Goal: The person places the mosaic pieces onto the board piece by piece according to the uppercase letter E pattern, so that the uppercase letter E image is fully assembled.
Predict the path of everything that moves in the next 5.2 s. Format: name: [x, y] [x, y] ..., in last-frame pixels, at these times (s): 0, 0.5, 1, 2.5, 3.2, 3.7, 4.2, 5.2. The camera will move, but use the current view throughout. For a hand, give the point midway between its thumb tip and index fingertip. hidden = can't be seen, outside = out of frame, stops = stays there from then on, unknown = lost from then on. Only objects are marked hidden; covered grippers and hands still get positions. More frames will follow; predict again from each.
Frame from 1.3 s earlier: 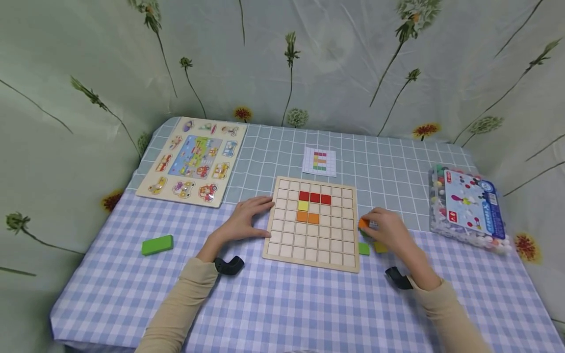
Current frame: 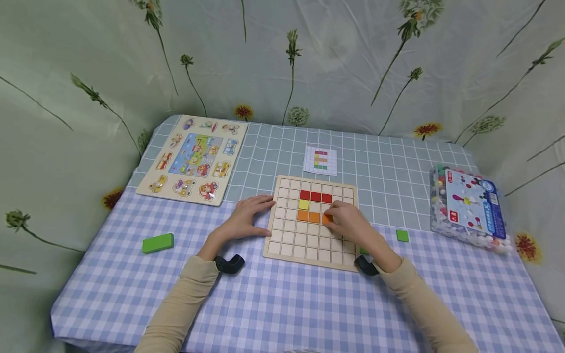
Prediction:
yellow square tile: hidden hidden hidden [381, 244] [367, 237] [335, 228] [311, 227] [302, 224]
right hand: [323, 221] [323, 220] [347, 226] [380, 246] [365, 240] [332, 232] [308, 229] [299, 228]

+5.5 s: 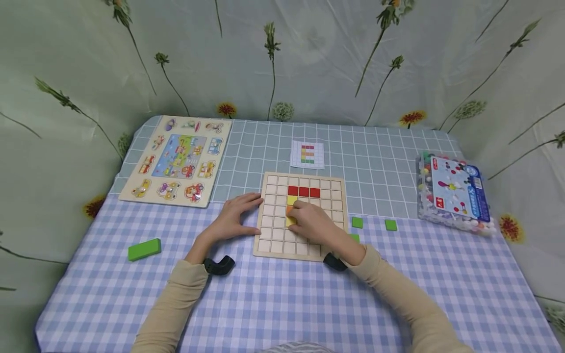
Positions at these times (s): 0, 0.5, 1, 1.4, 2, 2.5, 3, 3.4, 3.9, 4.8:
green square tile: [358, 223] [358, 223] [358, 223] [358, 222] [358, 220] [356, 221] [350, 217] [325, 221] [304, 228] [292, 234]
right hand: [286, 224] [288, 226] [313, 220] [340, 218] [354, 220] [355, 223] [348, 219] [324, 222] [302, 231] [289, 236]

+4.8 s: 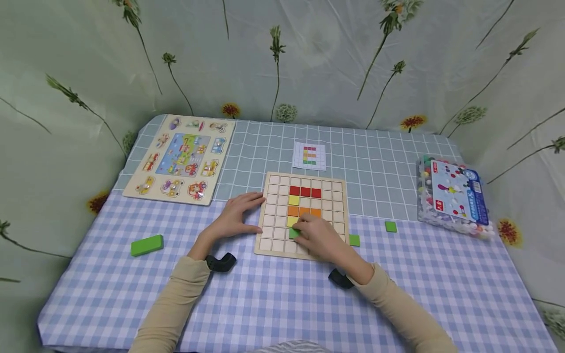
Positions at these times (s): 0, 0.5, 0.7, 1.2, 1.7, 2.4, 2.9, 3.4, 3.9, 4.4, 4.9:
green square tile: [354, 240] [354, 240] [354, 240] hidden hidden [353, 240] [354, 240] [353, 233] [320, 232] [306, 234] [303, 234]
right hand: [290, 235] [287, 237] [288, 236] [316, 233] [343, 232] [352, 235] [351, 243] [351, 237] [317, 236] [302, 237] [300, 238]

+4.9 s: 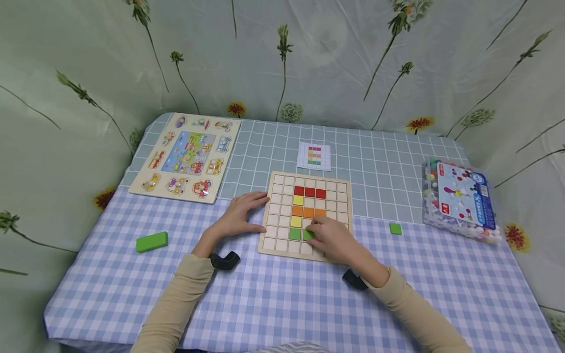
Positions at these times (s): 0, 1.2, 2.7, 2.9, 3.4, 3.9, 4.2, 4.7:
green square tile: [395, 228] [395, 228] [395, 229] [395, 229] [384, 230] [356, 230] [339, 232] [325, 235]
right hand: [304, 238] [344, 231] [395, 231] [395, 231] [384, 232] [355, 233] [338, 234] [324, 236]

